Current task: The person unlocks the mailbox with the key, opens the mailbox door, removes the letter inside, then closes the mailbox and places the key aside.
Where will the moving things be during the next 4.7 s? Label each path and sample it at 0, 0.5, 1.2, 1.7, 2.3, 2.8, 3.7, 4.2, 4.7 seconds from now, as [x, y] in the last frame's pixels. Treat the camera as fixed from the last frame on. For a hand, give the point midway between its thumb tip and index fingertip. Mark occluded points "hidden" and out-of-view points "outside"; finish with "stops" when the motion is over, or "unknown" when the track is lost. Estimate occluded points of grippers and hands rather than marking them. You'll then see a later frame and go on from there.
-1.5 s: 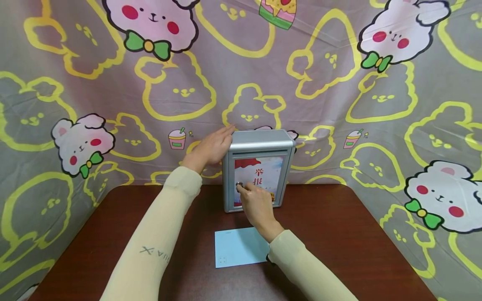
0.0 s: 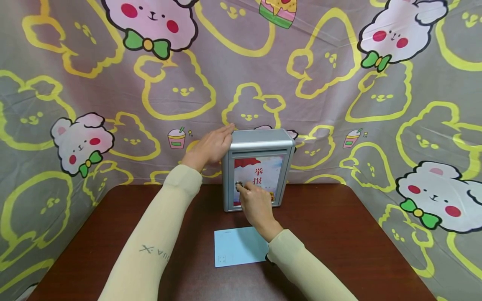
small black-headed key: [239, 185] [239, 185] [239, 185] [239, 185] [240, 187] [240, 188] [242, 191] [247, 194] [256, 197]
right hand: [238, 189] [238, 189] [238, 189] [238, 190] [237, 191] [238, 192] [241, 195] [247, 199] [257, 203]

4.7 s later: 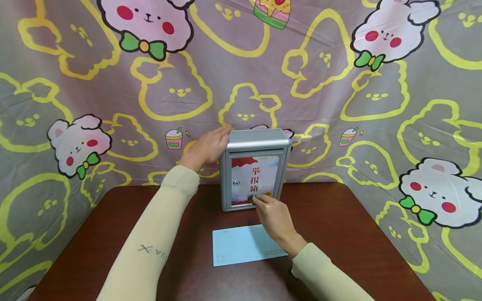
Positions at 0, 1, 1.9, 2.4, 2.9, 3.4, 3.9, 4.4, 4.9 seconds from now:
small black-headed key: [253, 196] [279, 217] [287, 228] stops
right hand: [254, 203] [280, 222] [289, 233] [289, 234] [289, 231] [293, 217] [291, 211] [293, 201] [300, 187]

